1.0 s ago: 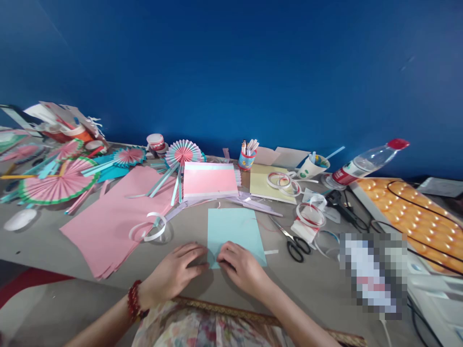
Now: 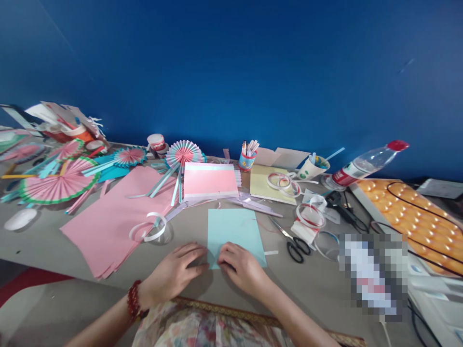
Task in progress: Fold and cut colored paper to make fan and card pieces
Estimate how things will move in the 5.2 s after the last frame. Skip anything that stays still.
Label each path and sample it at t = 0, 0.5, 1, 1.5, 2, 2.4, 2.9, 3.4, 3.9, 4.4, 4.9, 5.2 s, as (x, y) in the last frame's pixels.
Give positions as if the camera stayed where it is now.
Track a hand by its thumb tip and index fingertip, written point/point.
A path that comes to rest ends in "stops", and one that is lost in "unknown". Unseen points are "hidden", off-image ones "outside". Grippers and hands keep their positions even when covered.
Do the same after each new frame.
small light blue paper scrap: hidden hidden hidden hidden hidden hidden hidden hidden (214, 250) (204, 269) (232, 208) (233, 196)
left hand: (196, 270)/(210, 268) (198, 262)/(210, 264) (196, 255)/(206, 256) (207, 280)/(221, 269) (206, 279)/(219, 269) (207, 279)/(219, 268) (206, 280)/(220, 266) (206, 282)/(220, 266) (206, 278)/(221, 267) (197, 267)/(201, 266) (224, 207)/(227, 208) (237, 222)/(243, 213)
right hand: (225, 263)/(220, 268) (224, 259)/(220, 264) (222, 252)/(218, 256) (219, 250)/(216, 251) (212, 242)/(211, 242) (212, 243)/(211, 242) (212, 244)/(211, 243) (208, 244)/(210, 242) (223, 248)/(220, 249) (231, 259)/(222, 256) (234, 260)/(227, 256) (236, 265)/(229, 254)

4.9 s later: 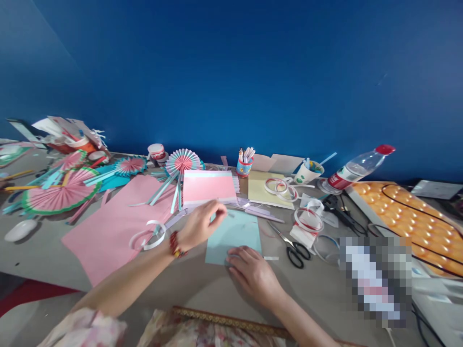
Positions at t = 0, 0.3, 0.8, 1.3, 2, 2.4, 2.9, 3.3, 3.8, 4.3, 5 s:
small light blue paper scrap: (230, 214) (231, 203) (231, 203) (231, 203) (231, 203) (231, 203) (231, 203) (231, 203) (231, 203) (231, 203) hidden
left hand: (222, 213)/(225, 214) (236, 228)/(241, 218) (215, 259)/(218, 259) (198, 261)/(201, 263) (201, 263)/(204, 259) (202, 265)/(205, 259) (201, 263)/(206, 268) (199, 250)/(210, 248) (217, 245)/(230, 242) (221, 242)/(231, 247) (225, 235)/(245, 237)
right hand: (234, 267)/(227, 263) (236, 272)/(229, 261) (231, 272)/(230, 259) (245, 268)/(238, 268) (246, 268)/(240, 269) (247, 267)/(240, 268) (253, 270)/(246, 269) (256, 276)/(246, 271) (259, 279)/(250, 273) (239, 274)/(229, 270) (238, 277)/(225, 271)

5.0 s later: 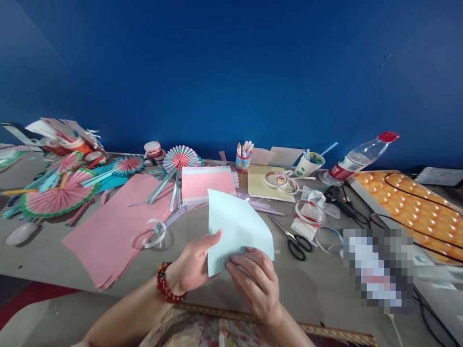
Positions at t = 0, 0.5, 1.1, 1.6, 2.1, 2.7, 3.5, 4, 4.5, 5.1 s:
light blue paper sheet: (236, 229) (236, 227) (225, 225) (248, 208) (259, 173) (250, 169) (252, 177) (252, 180) (253, 193) (239, 240)
left hand: (224, 230)/(246, 232) (221, 226)/(243, 231) (207, 236)/(220, 231) (213, 216)/(224, 219) (209, 175)/(208, 181) (207, 177)/(209, 182) (203, 192)/(213, 172) (206, 211)/(215, 208) (206, 219)/(211, 221) (208, 261)/(210, 266)
right hand: (239, 272)/(226, 266) (236, 270)/(226, 264) (260, 229)/(252, 218) (264, 209)/(260, 202) (277, 180)/(279, 177) (269, 179)/(270, 180) (273, 185)/(273, 184) (275, 190)/(276, 188) (275, 203)/(271, 199) (228, 277)/(226, 268)

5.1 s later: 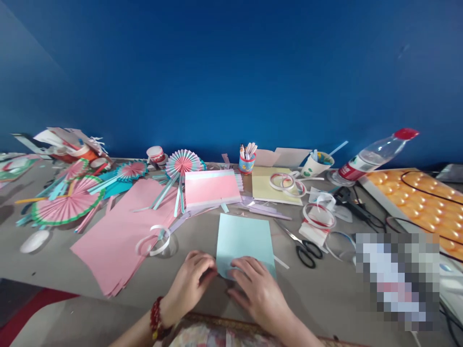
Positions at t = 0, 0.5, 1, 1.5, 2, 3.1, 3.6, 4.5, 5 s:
light blue paper sheet: (245, 247) (243, 248) (243, 248) (243, 248) (245, 245) (241, 237) (240, 234) stops
left hand: (213, 268)/(215, 274) (210, 279)/(214, 273) (206, 276)/(216, 268) (210, 273)/(213, 277) (210, 268)/(215, 269) (213, 240)/(228, 225) (211, 237)/(225, 228) (213, 234)/(221, 226) (215, 233)/(223, 224)
right hand: (234, 285)/(232, 276) (228, 279)/(228, 276) (229, 278)/(228, 275) (229, 280)/(228, 277) (248, 274)/(242, 278) (233, 264)/(226, 263) (232, 261)/(225, 261) (232, 259)/(227, 261) (232, 257)/(229, 263)

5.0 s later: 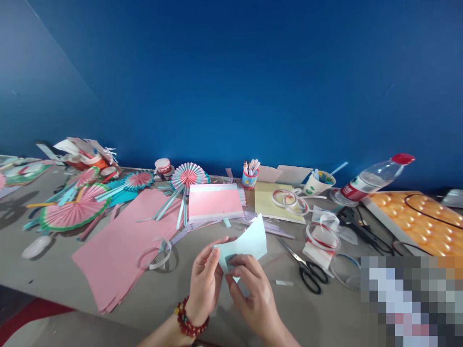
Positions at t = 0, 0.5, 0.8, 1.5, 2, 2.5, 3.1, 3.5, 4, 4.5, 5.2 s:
light blue paper sheet: (243, 248) (244, 249) (244, 249) (243, 248) (238, 264) (234, 263) (234, 265) (232, 267) (239, 265) (240, 263) (241, 261)
left hand: (218, 248)/(225, 239) (218, 245)/(224, 238) (218, 245)/(225, 239) (217, 244)/(223, 238) (223, 254)/(229, 246) (222, 255)/(226, 248) (219, 256)/(226, 246) (212, 253)/(221, 247) (208, 259)/(209, 256) (209, 286)/(217, 282) (208, 271)/(207, 277)
right hand: (233, 276)/(230, 281) (230, 273)/(229, 279) (230, 272)/(229, 279) (229, 272)/(228, 279) (238, 259)/(231, 249) (228, 250)/(227, 250) (226, 250)/(228, 256) (225, 252)/(224, 250) (263, 293)/(251, 292) (262, 296)/(252, 297) (267, 292)/(269, 301)

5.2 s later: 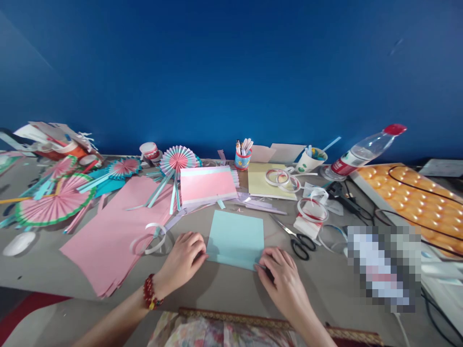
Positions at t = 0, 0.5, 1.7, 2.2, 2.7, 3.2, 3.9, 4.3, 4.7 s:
left hand: (204, 250)/(204, 255) (215, 296)/(226, 266) (219, 308)/(220, 258) (218, 306)/(220, 257) (213, 300)/(213, 257) (212, 298)/(213, 257) (211, 295)/(212, 256) (205, 288)/(210, 257) (209, 254)/(214, 248)

